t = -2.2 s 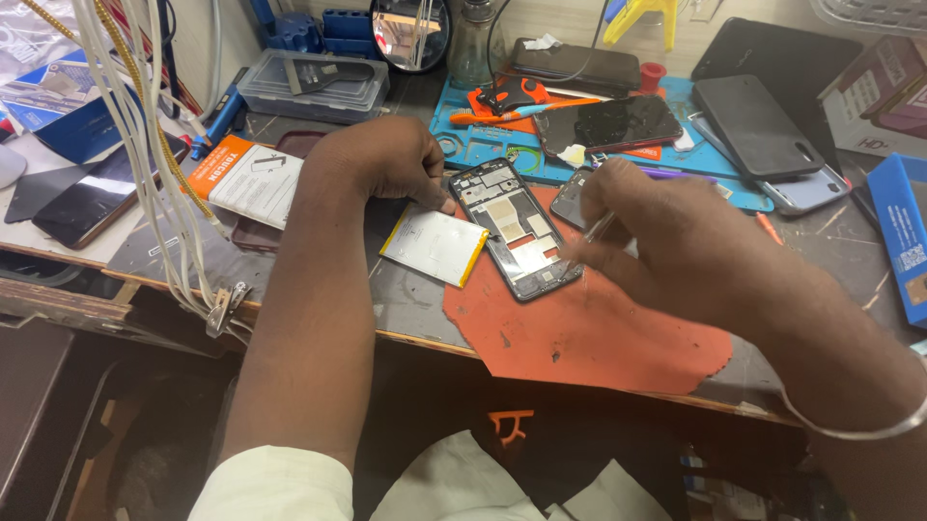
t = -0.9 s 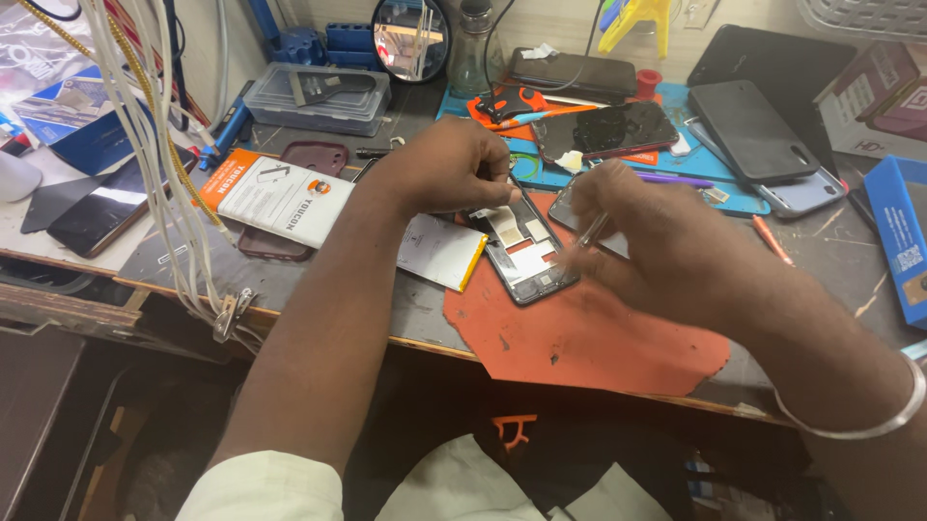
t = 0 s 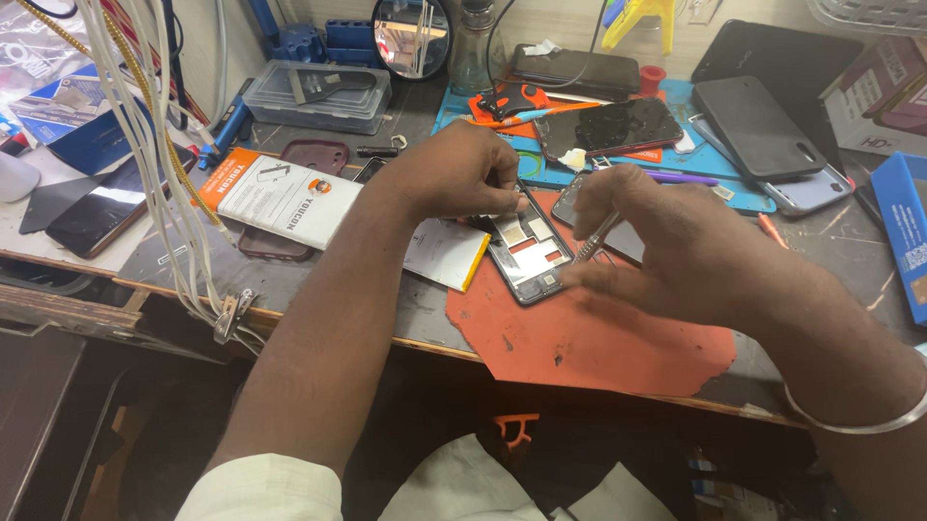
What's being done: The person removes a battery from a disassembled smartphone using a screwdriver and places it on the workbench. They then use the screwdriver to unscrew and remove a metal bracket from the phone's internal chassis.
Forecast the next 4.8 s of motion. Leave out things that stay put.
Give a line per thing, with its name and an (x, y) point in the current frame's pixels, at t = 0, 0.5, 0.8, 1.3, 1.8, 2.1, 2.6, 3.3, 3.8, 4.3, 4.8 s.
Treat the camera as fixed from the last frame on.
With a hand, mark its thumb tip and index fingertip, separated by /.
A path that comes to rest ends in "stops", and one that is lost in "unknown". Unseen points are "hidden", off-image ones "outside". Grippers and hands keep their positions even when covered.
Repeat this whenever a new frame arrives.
silver precision screwdriver: (597, 237) (608, 231) (610, 190) (592, 226) (571, 243) (548, 251) (528, 250) (527, 258) stops
open smartphone chassis: (520, 239) (522, 239) (525, 244) (514, 234) (509, 234) (500, 242) stops
left hand: (521, 211)/(496, 205) (520, 218)/(496, 207) (539, 242)/(546, 221) (452, 204)/(427, 192) (444, 215)/(423, 197) (517, 154)/(485, 158) (543, 167)/(527, 163) (534, 153)/(497, 157) stops
right hand: (574, 281)/(590, 210) (588, 271)/(600, 217) (596, 208)/(625, 163) (568, 254)/(585, 196) (547, 272)/(555, 220) (543, 280)/(522, 206) (506, 289)/(513, 205) (527, 276)/(509, 221) (516, 273)/(499, 220) (515, 293)/(500, 219) (523, 298)/(499, 222)

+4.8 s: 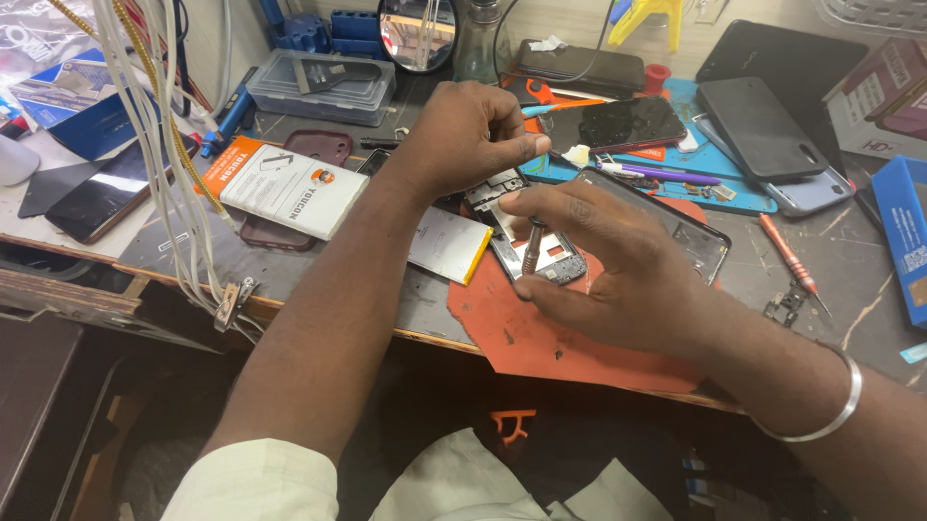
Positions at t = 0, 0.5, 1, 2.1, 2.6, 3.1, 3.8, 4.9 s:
silver precision screwdriver: (533, 247) (537, 244) (547, 235) (558, 228) (541, 246) (613, 163) (573, 200) (541, 237)
left hand: (544, 147)/(505, 149) (546, 148)/(506, 148) (546, 148)/(506, 148) (526, 179)/(511, 175) (519, 184)/(511, 172) (518, 191)/(533, 190) (451, 178)/(432, 177) (498, 194)/(479, 198)
right hand: (532, 284)/(512, 206) (536, 282)/(520, 189) (542, 272)/(532, 183) (551, 265)/(545, 170) (544, 287)/(527, 187) (598, 196)/(638, 90) (562, 235)/(582, 129) (536, 247)/(514, 192)

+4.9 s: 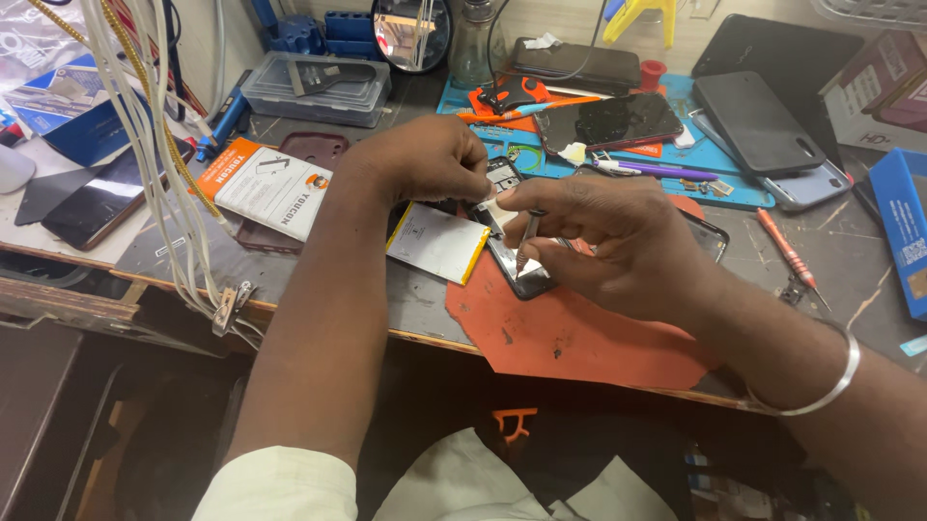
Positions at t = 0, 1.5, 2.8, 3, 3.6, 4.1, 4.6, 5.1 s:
silver precision screwdriver: (527, 242) (521, 235) (528, 229) (530, 227) (535, 224) (601, 153) (583, 233) (576, 231)
open smartphone chassis: (507, 224) (504, 230) (506, 232) (507, 231) (507, 233) (525, 238) (511, 226) (515, 226)
left hand: (486, 197)/(467, 202) (494, 209)/(484, 207) (498, 210)/(492, 205) (500, 207)/(494, 204) (500, 208)/(485, 210) (529, 225)/(524, 229) (450, 206)/(442, 209) (481, 203)/(436, 194)
right hand: (523, 252)/(499, 198) (517, 246)/(505, 187) (521, 256)/(501, 170) (522, 254)/(504, 172) (529, 257)/(515, 159) (580, 185)/(628, 87) (573, 305)/(593, 252) (567, 301)/(584, 247)

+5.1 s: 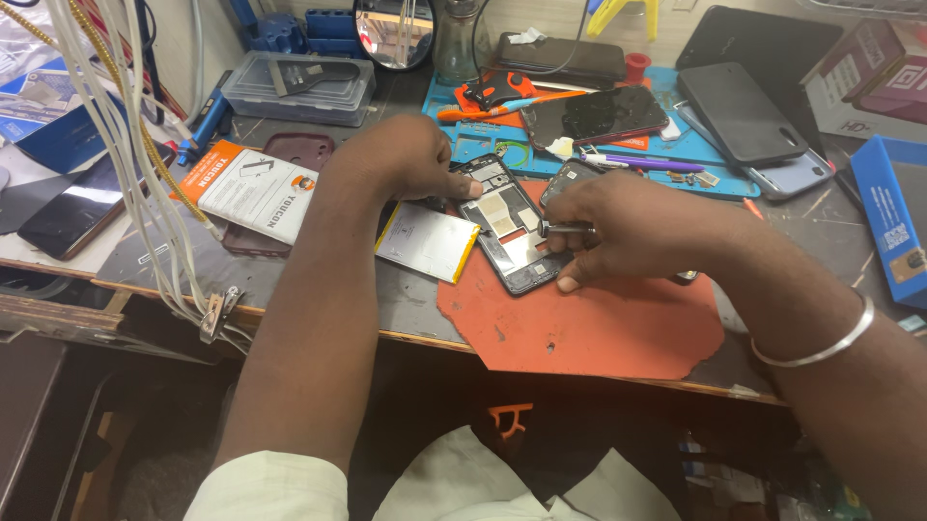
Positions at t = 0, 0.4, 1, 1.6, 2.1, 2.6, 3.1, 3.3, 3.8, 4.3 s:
silver precision screwdriver: (568, 227) (569, 231) (575, 239) (570, 234) (566, 231) (569, 235) (564, 239) (559, 237) (545, 246) (564, 237)
right hand: (560, 297)/(576, 243) (560, 300)/(563, 249) (564, 294)/(563, 244) (559, 295)/(561, 250) (562, 289)/(584, 248) (559, 292)/(559, 258) (560, 292)/(559, 255) (565, 289)/(561, 256) (564, 272)/(581, 263) (561, 293)/(544, 257)

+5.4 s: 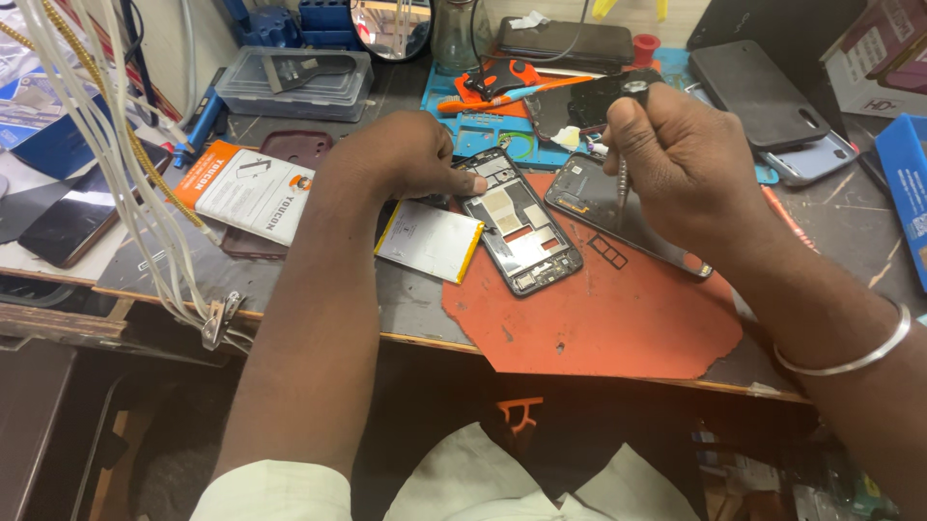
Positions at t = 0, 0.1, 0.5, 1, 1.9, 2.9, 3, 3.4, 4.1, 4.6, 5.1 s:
silver precision screwdriver: (624, 162) (633, 167) (610, 122) (612, 154) (621, 163) (618, 168) (617, 167) (617, 167) (614, 166) (633, 122) (666, 110)
open smartphone chassis: (516, 220) (514, 221) (518, 221) (526, 235) (550, 210) (539, 215) (537, 213) (537, 213) (536, 213) (533, 221) (535, 233)
left hand: (476, 195)/(437, 194) (477, 195)/(436, 194) (478, 194)/(433, 189) (518, 206)/(502, 191) (524, 299)/(547, 281) (521, 300)/(535, 277) (517, 299)/(531, 276) (520, 302)/(540, 278) (519, 300)/(539, 276) (533, 296)/(543, 266) (486, 288)/(562, 211)
right hand: (615, 109)/(616, 146) (619, 105)/(629, 148) (598, 128)/(619, 154) (590, 166)/(613, 153) (605, 181)/(628, 162) (601, 188)/(625, 170) (600, 187)/(624, 172) (600, 188)/(622, 173) (600, 185)/(621, 174) (618, 129)/(646, 169) (629, 123)/(663, 107)

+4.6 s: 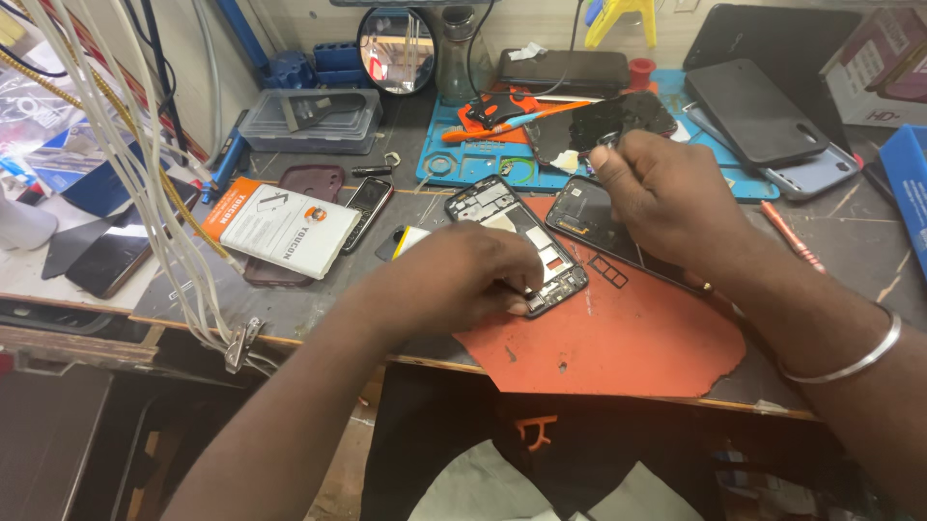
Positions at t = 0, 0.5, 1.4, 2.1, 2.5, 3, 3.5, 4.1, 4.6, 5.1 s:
silver precision screwdriver: (608, 148) (638, 136) (659, 177) (657, 299) (646, 295) (625, 291) (587, 309) (589, 314) (590, 315) (599, 306)
open smartphone chassis: (517, 243) (522, 254) (514, 227) (529, 195) (526, 228) (526, 235) (524, 227) (522, 219) (521, 219) (524, 227)
left hand: (518, 315)/(526, 286) (475, 308)/(546, 232) (506, 275)/(529, 194) (533, 249)/(543, 155) (522, 276)/(539, 191) (521, 278)/(543, 196) (523, 271)/(566, 184) (525, 264)/(568, 171) (521, 266)/(564, 179) (520, 271)/(559, 185)
right hand: (593, 155)/(625, 191) (604, 149)/(636, 133) (613, 186)/(627, 157) (622, 279)/(635, 255) (603, 281)/(614, 275) (582, 277)/(586, 264) (562, 282)/(558, 256) (568, 284)/(563, 251) (566, 277)/(564, 247) (566, 275)/(568, 261)

